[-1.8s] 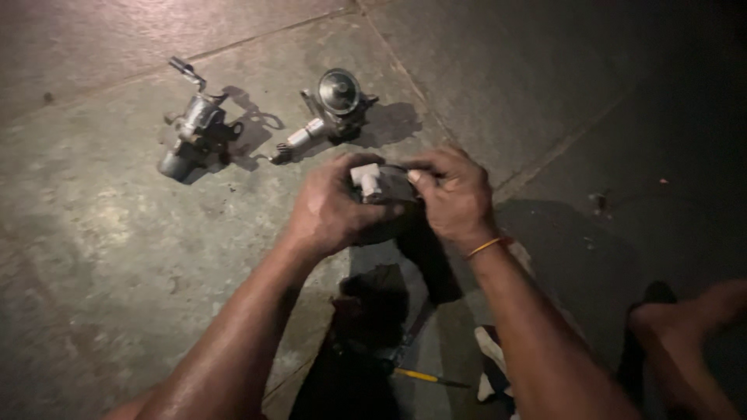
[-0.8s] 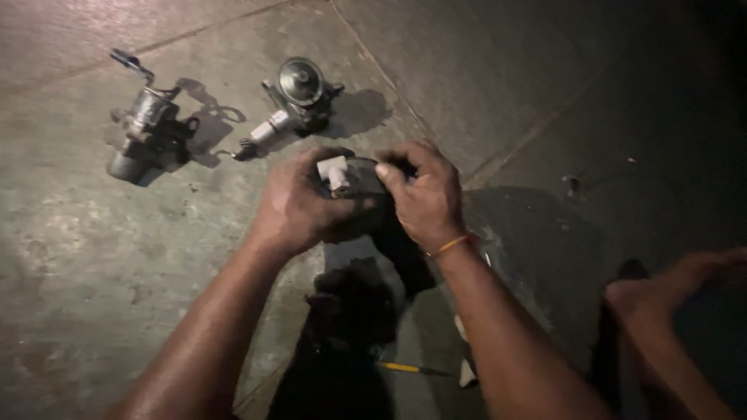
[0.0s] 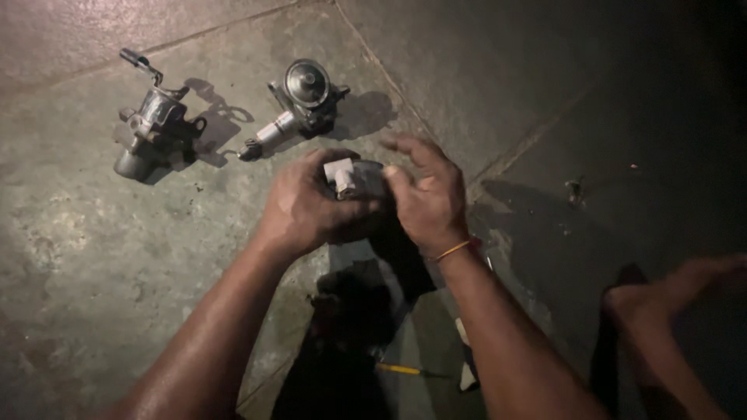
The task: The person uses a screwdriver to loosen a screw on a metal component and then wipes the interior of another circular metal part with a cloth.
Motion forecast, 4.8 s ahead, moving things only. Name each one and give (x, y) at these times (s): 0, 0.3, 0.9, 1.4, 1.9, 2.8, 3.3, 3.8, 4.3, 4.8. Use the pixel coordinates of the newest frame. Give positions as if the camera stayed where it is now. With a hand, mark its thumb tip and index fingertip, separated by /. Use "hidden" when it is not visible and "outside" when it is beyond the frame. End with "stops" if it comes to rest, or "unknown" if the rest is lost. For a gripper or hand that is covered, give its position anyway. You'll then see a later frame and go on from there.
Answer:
round metal pump housing: (356, 196) (355, 199) (358, 198) (358, 200) (363, 200) (373, 211) (384, 221) (374, 212) (364, 208) (330, 198)
dark dirty rag: (354, 292) (354, 292) (354, 292) (354, 292) (354, 292) (451, 223) (423, 192) (478, 209) (410, 176) (372, 303)
small brass screw: hidden hidden hidden (381, 164) (419, 280) hidden hidden hidden hidden hidden
left hand: (373, 210)/(353, 161) (371, 211)/(350, 161) (376, 210)/(354, 162) (374, 212)/(354, 161) (373, 208)/(351, 158) (380, 231)/(372, 174) (387, 233)/(385, 183) (383, 231)/(375, 174) (367, 223)/(365, 169) (324, 158)/(307, 148)
right hand: (394, 167)/(388, 145) (390, 167)/(387, 143) (388, 168)/(389, 149) (394, 145)/(390, 132) (434, 257)/(426, 251) (463, 224)/(469, 209) (416, 191)/(424, 180) (492, 182)/(480, 170) (408, 181)/(413, 171) (349, 288)/(368, 280)

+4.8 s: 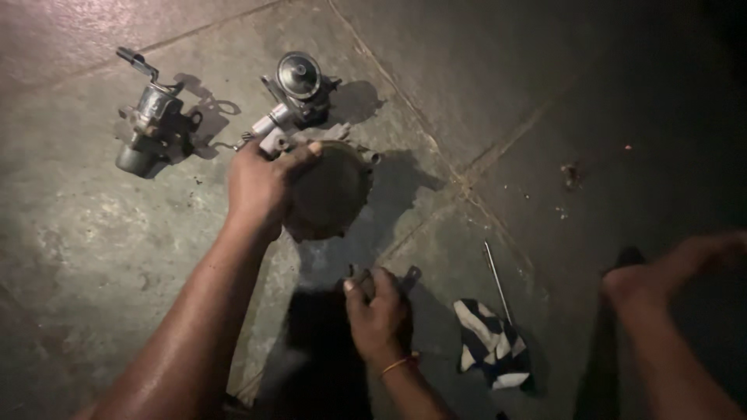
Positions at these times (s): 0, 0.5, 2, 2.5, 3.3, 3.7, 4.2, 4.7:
round metal pump housing: (324, 189) (329, 187) (327, 172) stops
dark dirty rag: (364, 286) (377, 297) (377, 297) (377, 297) (377, 297) (368, 300) (392, 265) (452, 257)
small brass screw: hidden hidden hidden hidden hidden (372, 222) (378, 229) (385, 236)
left hand: (315, 149)/(300, 141) (320, 147)/(272, 126) (318, 144)/(265, 110) (322, 157)/(273, 108) (365, 257)/(359, 252) (363, 229)/(357, 242) (370, 253)/(373, 249) (376, 249)/(374, 248)
right hand: (348, 276)/(368, 269) (475, 256)/(480, 250) (480, 251)/(483, 246) (480, 253)/(476, 248) (425, 246)/(421, 242) (361, 307)/(366, 287) (394, 262)/(402, 236) (461, 236)/(461, 226)

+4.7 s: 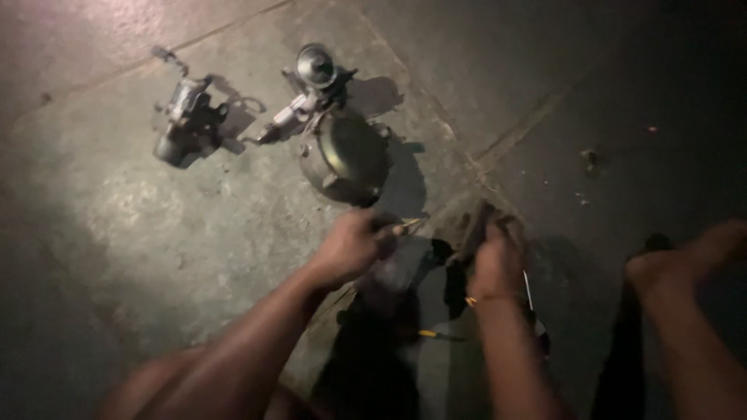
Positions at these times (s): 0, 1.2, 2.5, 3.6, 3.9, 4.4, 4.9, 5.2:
dark dirty rag: (473, 239) (404, 260) (412, 253) (413, 252) (417, 254) (418, 261) (452, 262) (422, 256)
small brass screw: (407, 222) hidden hidden hidden hidden hidden (417, 238) (413, 235)
left hand: (399, 234)/(397, 234) (401, 239)/(396, 234) (394, 228)/(380, 224) (395, 258)/(391, 249) (400, 258)/(395, 249) (404, 263)/(410, 250) (403, 235)/(400, 232) (406, 232)/(398, 244)
right hand: (484, 221)/(484, 212) (418, 251)/(424, 244) (416, 252)/(412, 257) (410, 249)/(407, 241) (412, 253)/(415, 246) (429, 251)/(432, 250) (474, 250)/(472, 242) (434, 249)/(436, 243)

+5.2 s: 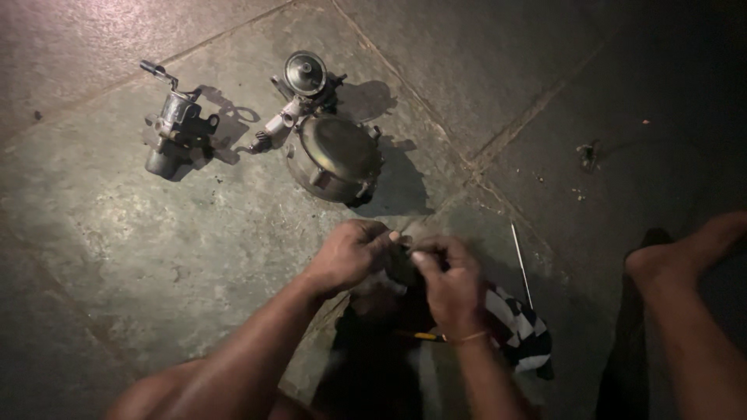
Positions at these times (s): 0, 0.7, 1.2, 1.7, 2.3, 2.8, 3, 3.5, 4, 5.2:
round metal pump housing: (334, 157) (334, 157) (334, 157) (334, 157) (334, 157) (334, 157) (334, 157) (334, 157) (334, 157) (364, 184)
dark dirty rag: (405, 266) (409, 265) (405, 263) (403, 266) (436, 275) (401, 279) (405, 282) (414, 274) (416, 251) (428, 260)
small brass screw: (403, 239) hidden hidden hidden (394, 226) (407, 250) (413, 260) (404, 234) hidden (448, 251)
left hand: (396, 236)/(389, 250) (398, 248)/(399, 240) (399, 235)/(395, 248) (398, 233)/(397, 245) (389, 240)/(398, 226) (404, 260)/(408, 255) (404, 266)/(412, 258) (403, 247)/(402, 245) (372, 199)/(363, 210) (350, 218)/(338, 159)
right hand: (425, 252)/(426, 247) (431, 247)/(424, 247) (412, 251)/(416, 243) (429, 243)/(423, 241) (469, 253)/(465, 246) (412, 250)/(412, 243) (429, 235)/(432, 236) (423, 261)/(432, 245) (423, 249)/(421, 248) (463, 255)/(467, 251)

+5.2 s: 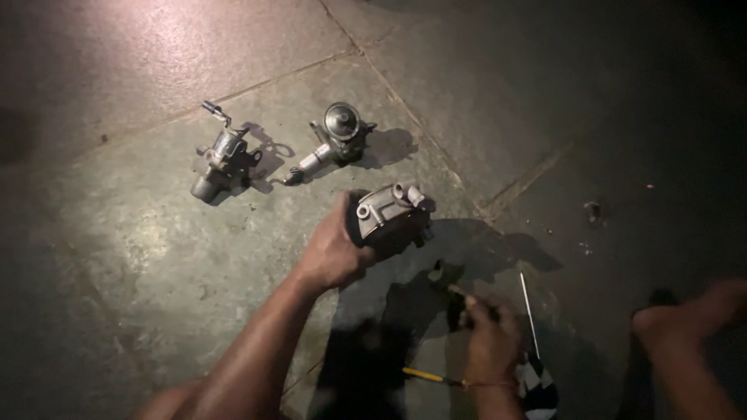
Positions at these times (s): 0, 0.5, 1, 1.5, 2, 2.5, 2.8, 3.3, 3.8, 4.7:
round metal pump housing: (389, 222) (383, 227) (379, 227) (381, 231) (383, 231) (380, 228) (380, 231) (378, 230) stops
dark dirty rag: (441, 297) (414, 309) stops
small brass screw: (458, 291) (434, 205) (433, 194) (429, 205) (416, 206) hidden hidden hidden hidden hidden
right hand: (471, 296)/(476, 293) (460, 202)/(446, 201) (453, 200)/(440, 202) (446, 196)/(458, 185) (421, 196)/(423, 190) (419, 208)/(412, 191) (415, 209)/(417, 201) (412, 206)/(414, 195) (408, 206)/(408, 196) (407, 204)/(407, 194)

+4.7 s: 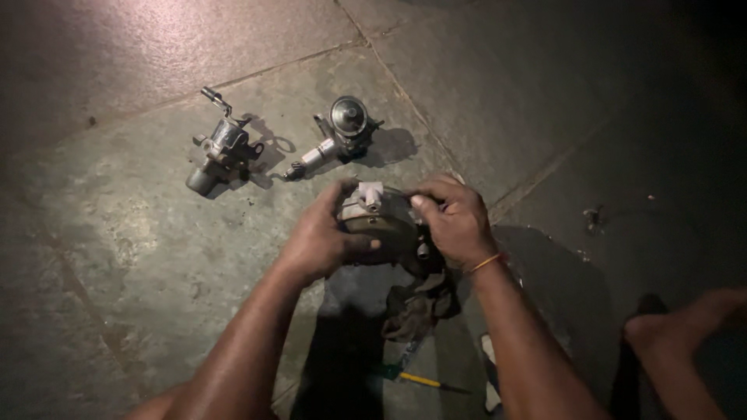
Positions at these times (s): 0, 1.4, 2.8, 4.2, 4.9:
left hand: (376, 247)/(358, 184) (374, 250)/(356, 187) (375, 249)/(358, 186) (391, 230)/(364, 181) (388, 223)/(374, 174)
right hand: (413, 202)/(413, 191) (414, 204)/(418, 196) (415, 203)/(414, 193) (471, 246)/(477, 227) (535, 353)/(537, 348)

